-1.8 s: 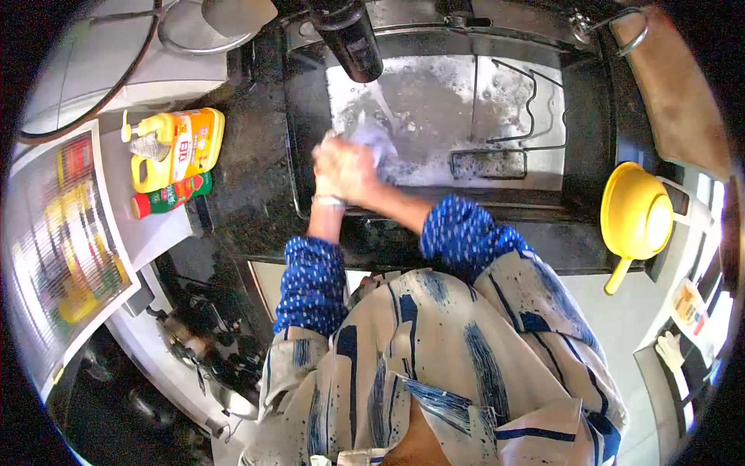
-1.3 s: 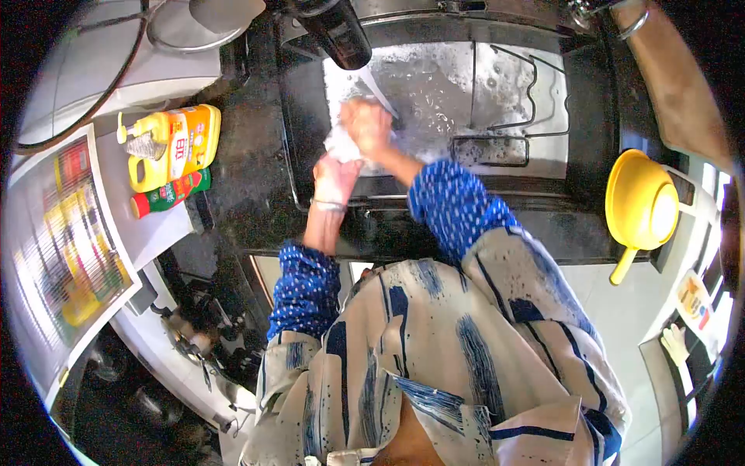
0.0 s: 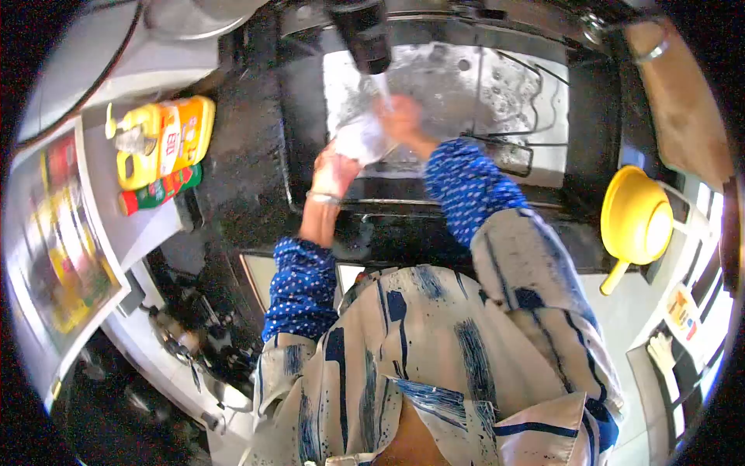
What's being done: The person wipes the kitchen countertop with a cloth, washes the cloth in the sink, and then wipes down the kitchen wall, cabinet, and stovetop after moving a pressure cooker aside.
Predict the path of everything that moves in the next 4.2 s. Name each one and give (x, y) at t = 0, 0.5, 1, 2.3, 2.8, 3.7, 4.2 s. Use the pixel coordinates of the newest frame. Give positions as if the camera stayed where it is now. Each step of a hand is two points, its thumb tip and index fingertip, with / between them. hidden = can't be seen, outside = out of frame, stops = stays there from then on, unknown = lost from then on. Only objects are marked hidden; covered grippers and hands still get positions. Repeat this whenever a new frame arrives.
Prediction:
white cloth: (362, 139) (343, 157) (386, 118) (373, 153) (371, 158) (357, 170) (354, 173)
black wire rack: (516, 111) (516, 111) (516, 111) (516, 111) (516, 111) (520, 115) (425, 106)
left hand: (339, 132)/(353, 124) (329, 126)/(356, 122) (331, 139)/(338, 136) (354, 137)/(372, 134) (344, 147)/(366, 136) (322, 161)/(334, 147) (316, 168)/(328, 151)
right hand: (373, 106)/(378, 105) (308, 179)/(307, 173) (409, 99)/(417, 97) (375, 128)/(385, 126) (491, 58)/(506, 50) (539, 95)/(553, 98) (431, 127)/(438, 132)

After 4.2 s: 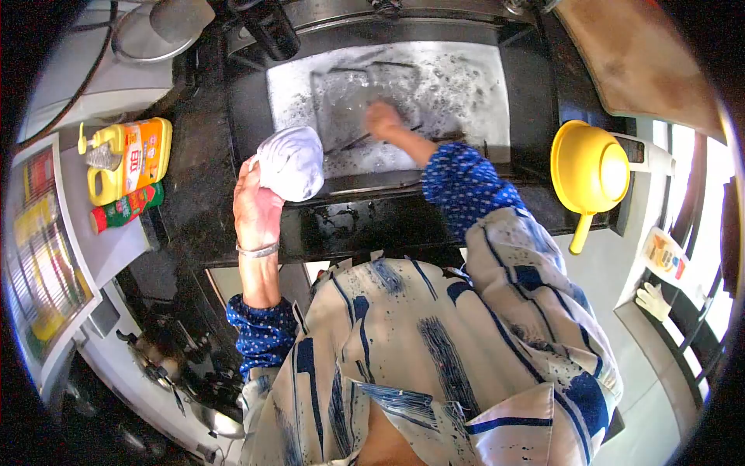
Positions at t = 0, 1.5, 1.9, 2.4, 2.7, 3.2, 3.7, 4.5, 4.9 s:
white cloth: (291, 163) (402, 104) (405, 86) (427, 94) (431, 86) (412, 102) (403, 98) (394, 104) (429, 94)
black wire rack: (363, 105) (311, 124) stops
left hand: (256, 161)/(267, 146) (386, 88)/(400, 101) (402, 87)/(416, 83) (403, 79)/(427, 78) (383, 84)/(395, 101) (401, 82)/(414, 85) (376, 85)/(404, 94) (380, 91)/(406, 96) (396, 92)/(399, 97)
right hand: (371, 124)/(379, 128) (399, 100)/(401, 99) (410, 82)/(411, 89) (399, 83)/(409, 89) (461, 66)/(465, 65) (403, 82)/(413, 84) (389, 107)/(403, 114) (376, 120)/(384, 123) (440, 71)/(451, 73)

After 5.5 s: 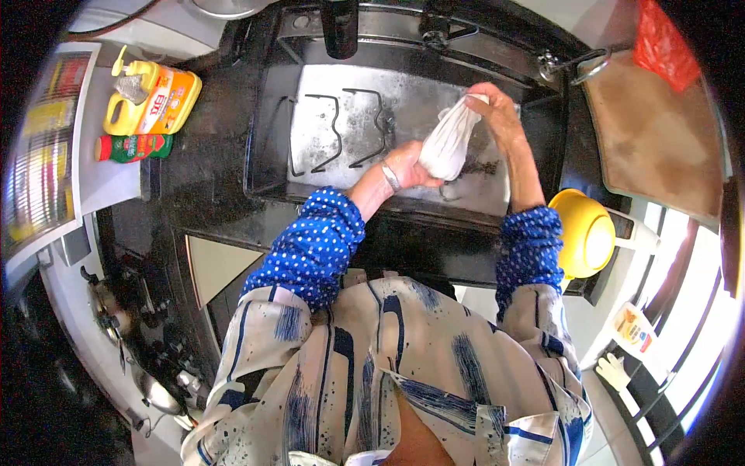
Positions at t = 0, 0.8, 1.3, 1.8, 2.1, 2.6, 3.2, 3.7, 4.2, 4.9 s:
white cloth: (448, 140) (448, 126) (447, 152) (461, 151) (458, 151) (451, 134) (442, 134) (416, 127) (209, 266) (165, 269)
left hand: (437, 139)/(451, 141) (453, 134)/(458, 137) (450, 164)/(438, 151) (440, 133)/(488, 148) (450, 147)/(479, 142) (457, 152)/(451, 132) (430, 156)/(434, 128) (406, 148)/(387, 120) (197, 265)/(205, 249) (181, 297)/(169, 282)
right hand: (464, 101)/(464, 94) (442, 85)/(440, 80) (439, 118)/(454, 111) (536, 112)/(480, 64) (508, 115)/(484, 93) (464, 86)/(461, 102) (447, 101)/(443, 110) (420, 89)/(413, 101) (204, 274)/(189, 228) (164, 275)/(160, 259)

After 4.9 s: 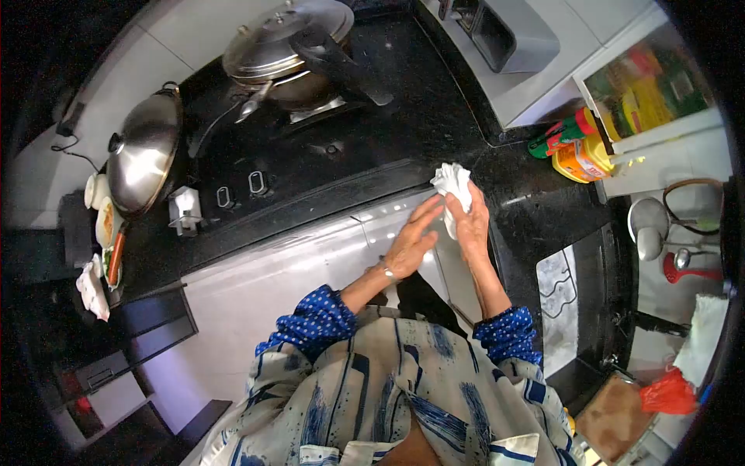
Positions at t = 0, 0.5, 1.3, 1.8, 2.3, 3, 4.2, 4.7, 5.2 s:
white cloth: (452, 192) (386, 56) (472, 123) outside (490, 106) hidden hidden hidden hidden
left hand: (432, 232)/(440, 204) (365, 204)/(371, 206) (345, 184)/(354, 179) (330, 200)/(338, 198) (350, 182)/(359, 180) (401, 240)/(411, 241) (429, 223)/(440, 224) (440, 201)/(452, 202) (506, 229)/(517, 229)
right hand: (447, 194)/(455, 177) (395, 70)/(382, 59) (481, 136)/(472, 113) (423, 11)/outside (493, 120)/(490, 98) unknown

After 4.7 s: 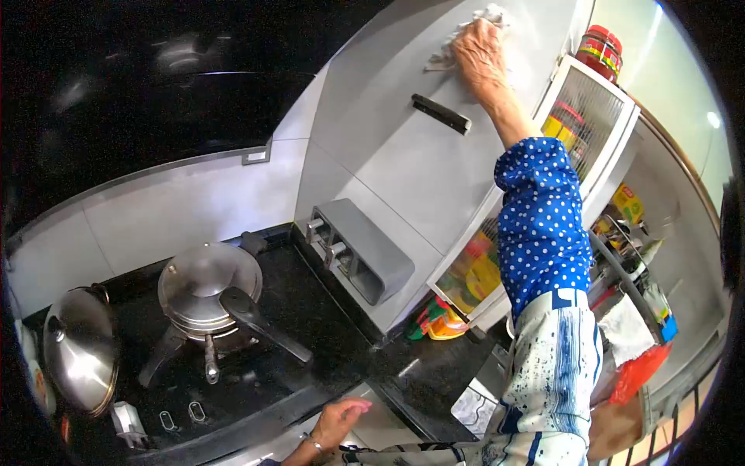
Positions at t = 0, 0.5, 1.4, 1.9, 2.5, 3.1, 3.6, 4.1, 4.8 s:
white cloth: (468, 37) (485, 9) (499, 225) (546, 47) (393, 19) (425, 41) (461, 71) (381, 25) (338, 64)
left hand: (361, 408)/(369, 405) (413, 407)/(421, 403) (531, 251)/(499, 201) (558, 72)/(553, 48) (414, 15)/(408, 4) (424, 3)/outside (452, 88)/(454, 73) (384, 32)/(380, 26) unknown
right hand: (468, 47)/(469, 42) (505, 13)/outside (549, 243)/(514, 214) (477, 219)/(485, 188) (468, 201)/(478, 173) (474, 214)/(481, 180) (474, 218)/(479, 179) unknown

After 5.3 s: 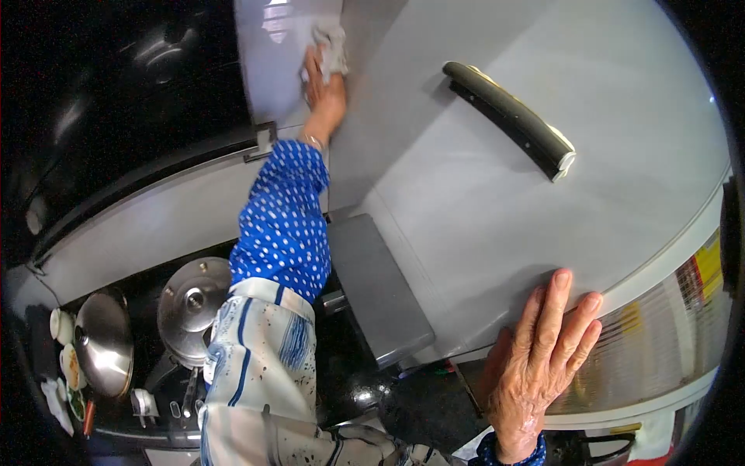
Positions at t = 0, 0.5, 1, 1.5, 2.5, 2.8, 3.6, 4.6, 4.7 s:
white cloth: (327, 52) (308, 47) (317, 62) outside (350, 76) (396, 37) (354, 57) (450, 220) (410, 147)
left hand: (335, 72)/(334, 56) (336, 54)/(322, 45) (337, 80)/(331, 65) outside (359, 69)/(358, 66) (419, 19)/(439, 5) (382, 49)/(380, 52) (476, 205)/(452, 154) (420, 129)/(407, 110)
right hand: (526, 338)/(544, 286) (520, 336)/(541, 281) (519, 339)/(536, 291) (524, 342)/(536, 298) (524, 345)/(540, 296) (521, 349)/(538, 298) (514, 341)/(523, 297) (527, 373)/(540, 337) (528, 388)/(543, 361)

